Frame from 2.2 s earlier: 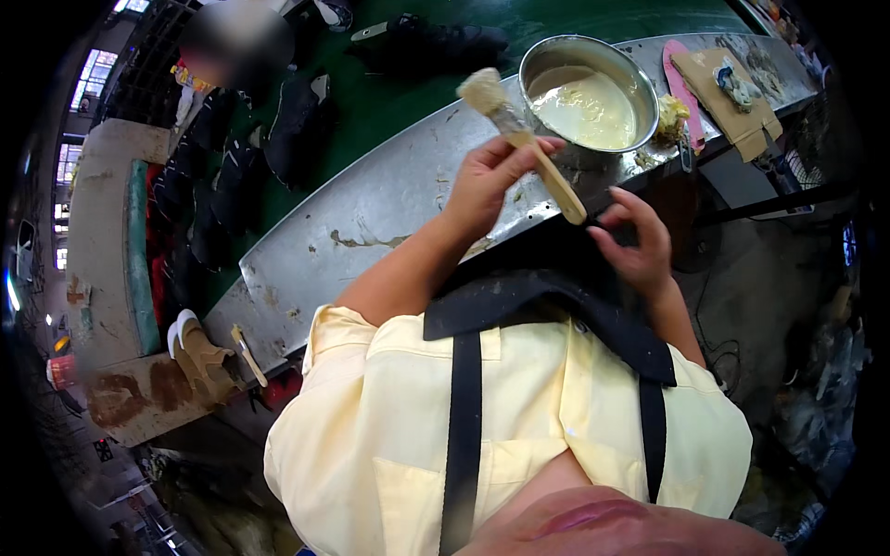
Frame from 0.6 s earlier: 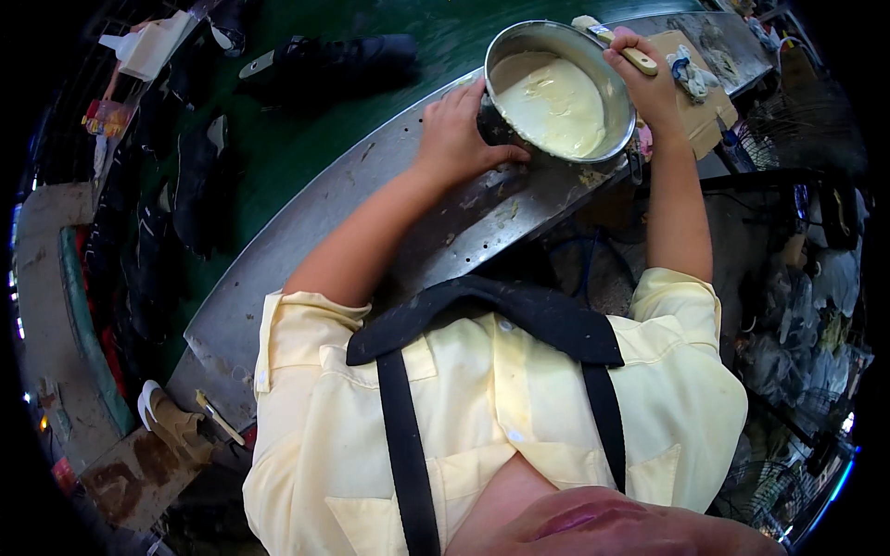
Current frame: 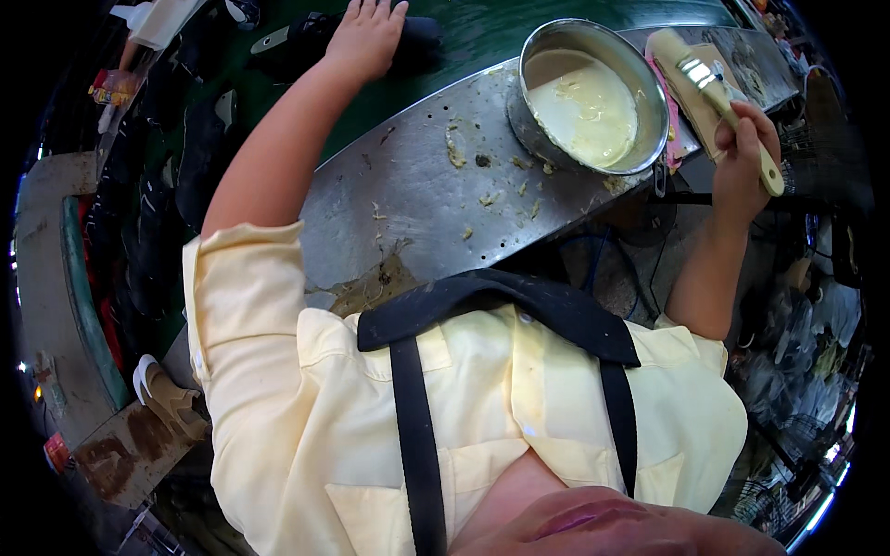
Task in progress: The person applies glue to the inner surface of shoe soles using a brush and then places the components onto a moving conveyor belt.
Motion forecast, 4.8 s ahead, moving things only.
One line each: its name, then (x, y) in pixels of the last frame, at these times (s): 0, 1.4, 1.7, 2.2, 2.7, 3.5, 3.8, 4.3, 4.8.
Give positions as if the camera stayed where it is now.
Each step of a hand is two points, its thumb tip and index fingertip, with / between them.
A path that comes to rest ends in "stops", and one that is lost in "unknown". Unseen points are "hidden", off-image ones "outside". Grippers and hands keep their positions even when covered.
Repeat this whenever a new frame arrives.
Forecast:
wooden-handled glue brush: (716, 100) (629, 106) (617, 115) (632, 103) (672, 111) (441, 188) (418, 165) (502, 204) (414, 86)
black shoe with white underside: (345, 42) (304, 201) (329, 183) (324, 187) (339, 187) (328, 210) (323, 210) (318, 201) (327, 222)
left hand: (385, 44)/outside (227, 218)/(266, 134) (284, 202)/(314, 113) (296, 218)/(324, 107) (305, 200)/(359, 96) (275, 214)/(366, 106) (265, 221)/(364, 109) (251, 211)/(340, 109) (279, 239)/(367, 108)
right hand: (739, 118)/(729, 104) (659, 78)/(637, 93) (631, 84)/(618, 105) (648, 78)/(630, 93) (734, 113)/(706, 113) (507, 165)/(483, 192) (508, 131)/(473, 156) (547, 203)/(528, 210) (524, 12)/(449, 58)

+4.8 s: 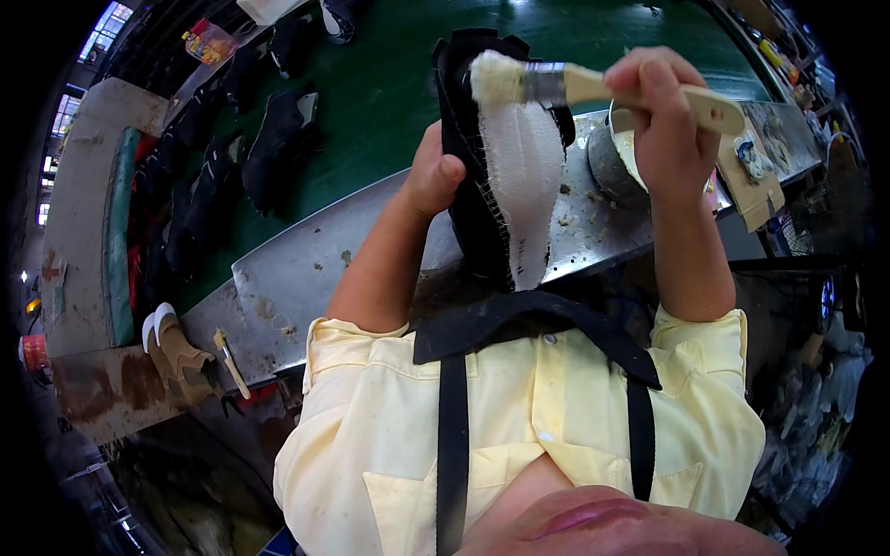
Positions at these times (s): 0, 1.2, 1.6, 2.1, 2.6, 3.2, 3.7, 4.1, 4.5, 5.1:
wooden-handled glue brush: (598, 88) (607, 117) (556, 99) (528, 137) (514, 221) (540, 79) (603, 222) (610, 169) (632, 180) (741, 203)
black shoe with white underside: (503, 160) (502, 159) (512, 162) (506, 160) (484, 149) (499, 161) (473, 154) (475, 153) (476, 151) (350, 61)
left hand: (451, 165)/(509, 110) (429, 155)/(506, 106) (445, 156)/(513, 115) (409, 130)/(514, 120) (385, 116)/(457, 77) (411, 111)/(484, 77) (364, 111)/(430, 84) (358, 131)/(436, 87) (429, 169)/(467, 106) (275, 101)/(303, 84)
right hand: (659, 67)/(617, 80) (601, 131)/(612, 126) (557, 121)/(566, 118) (533, 164)/(534, 164) (523, 251)/(522, 246) (547, 82)/(546, 79) (604, 236)/(607, 237) (627, 188)/(622, 179) (659, 206)/(646, 192) (770, 231)/(757, 208)

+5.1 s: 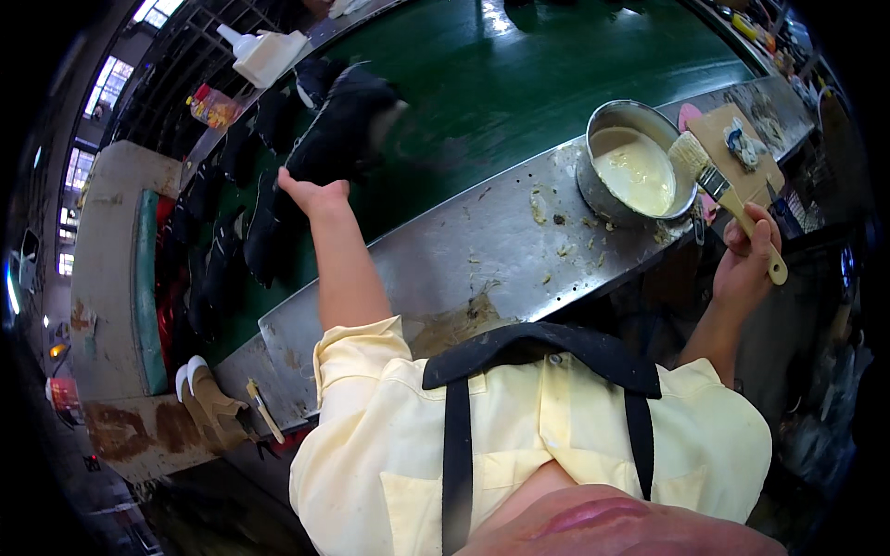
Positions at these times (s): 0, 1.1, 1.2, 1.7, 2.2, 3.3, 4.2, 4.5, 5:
wooden-handled glue brush: (730, 202) (736, 222) (738, 206) (690, 101) (660, 110) stops
black shoe with white underside: (342, 128) (364, 172) stops
stretchy strand of dried glue: hidden hidden hidden hidden hidden hidden (619, 181) (604, 158) (554, 137)
left hand: (282, 166)/(306, 148) (462, 155)/(468, 167) (476, 157)/(476, 163) (637, 219)/(642, 210) (634, 213)/(629, 208) (632, 197)/(633, 184) (624, 166)/(619, 163) (586, 115)/(584, 122) (480, 77)/(495, 78)
right hand: (763, 224)/(747, 203) (756, 248)/(745, 225) (747, 226)/(743, 206) (678, 102)/(683, 91) (651, 118)/(649, 105) (645, 112)/(642, 102) (652, 121)/(642, 101) stops

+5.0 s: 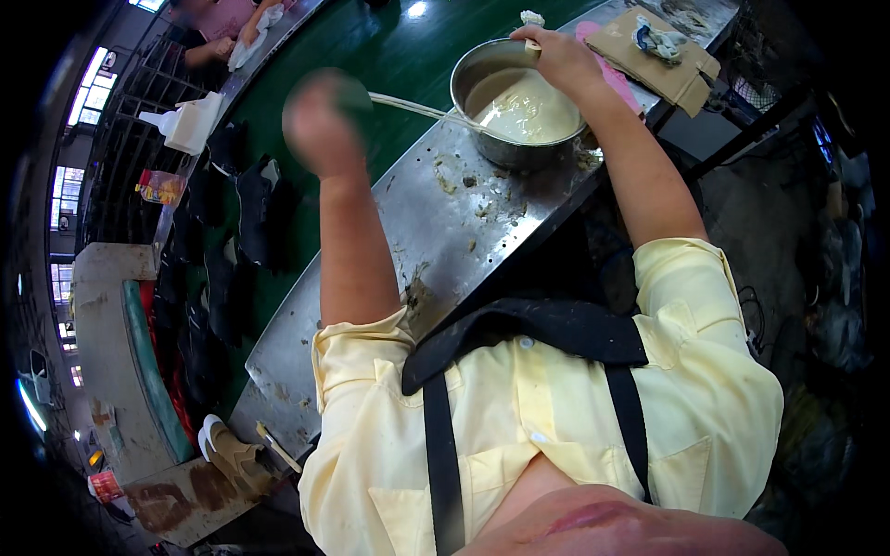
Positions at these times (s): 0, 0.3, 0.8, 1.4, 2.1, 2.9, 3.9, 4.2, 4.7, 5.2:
stretchy strand of dried glue: (417, 108) (443, 121) (456, 129) (483, 118) (481, 130) (483, 126) (489, 100) (491, 92) (425, 90) (384, 95)
left hand: (321, 87)/(339, 81) (388, 126)/(388, 113) (429, 132)/(436, 121) (474, 135)/(473, 116) (468, 109)/(473, 107) (479, 137)/(484, 125) (499, 119)/(493, 111) (465, 94)/(454, 91) (358, 86)/(358, 102) (314, 99)/(309, 109)
right hand: (537, 49)/(514, 34) (538, 50)/(516, 33) (536, 47)/(515, 33) (529, 50)/(518, 34) (528, 52)/(515, 34) (521, 55)/(515, 38) (521, 60)/(515, 40) (522, 59)/(516, 40) stops

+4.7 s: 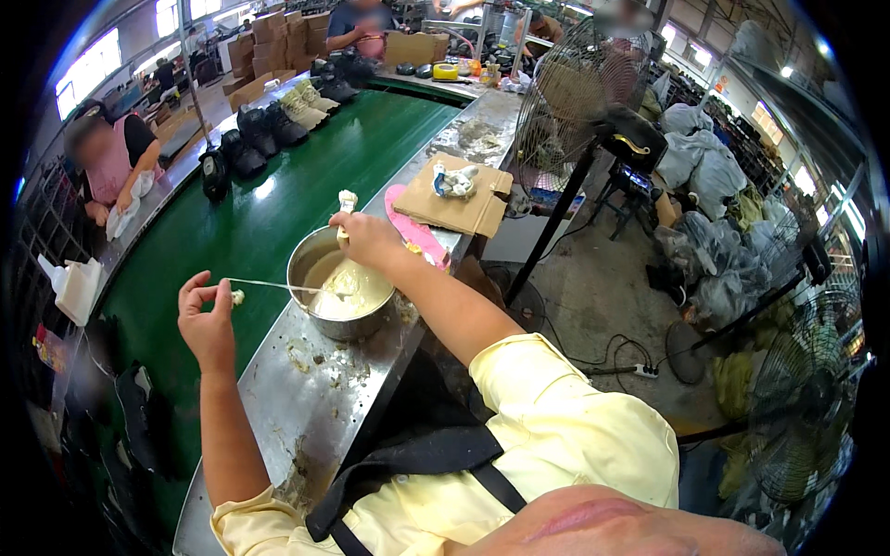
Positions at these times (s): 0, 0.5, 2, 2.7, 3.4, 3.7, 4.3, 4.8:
wooden-handled glue brush: (345, 215) (345, 217) (352, 241) (359, 191) (374, 161) (355, 156) (350, 176) (380, 244)
metal glue pot: (342, 284) (330, 293) (305, 324) (306, 338) stops
stretchy strand of dried glue: (273, 285) (243, 291) (281, 257) (336, 231) (343, 215) (328, 207) (315, 209) (308, 220)
left hand: (223, 284)/(224, 298) (191, 293)/(187, 302) (157, 236)/(156, 249) (336, 275)/(326, 270) (333, 252)/(325, 252) (313, 224)/(308, 225) (286, 189)/(281, 195) (252, 189)/(248, 197)
right hand: (342, 240)/(338, 224) (344, 236)/(338, 220) (356, 262)/(353, 253) (347, 213)/(355, 202) (344, 178)/(360, 162) (334, 170)/(344, 158) (338, 186)/(344, 171) (375, 271)/(378, 251)

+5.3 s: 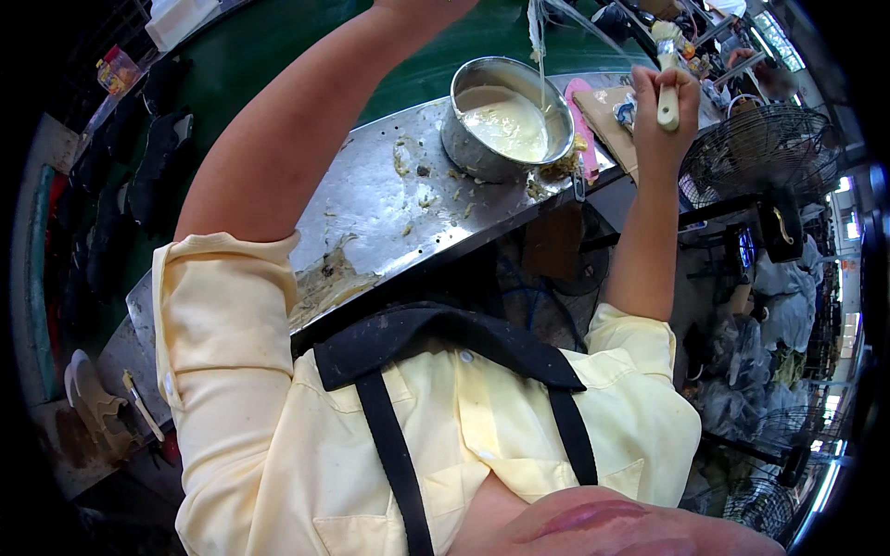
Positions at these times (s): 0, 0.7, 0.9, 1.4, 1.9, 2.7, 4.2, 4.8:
wooden-handled glue brush: (667, 75) (553, 67) (549, 64) (635, 15) (675, 71) (688, 112) (626, 141) (656, 200)
stretchy strand of dried glue: (540, 28) (497, 30) (493, 20) (486, 27) (545, 64) (632, 117) (613, 130) hidden
left hand: outside outside outside (422, 10)/(418, 12) (495, 44)/(491, 41) (596, 120)/(595, 115) (599, 125)/(618, 119) (258, 157)/(269, 178)
right hand: (636, 71)/(655, 78) (532, 91)/(548, 76) (531, 79)/(547, 71) (592, 9)/(625, 11) (654, 73)/(676, 74) (673, 117)/(682, 115) (612, 147)/(624, 137) (643, 204)/(652, 202)

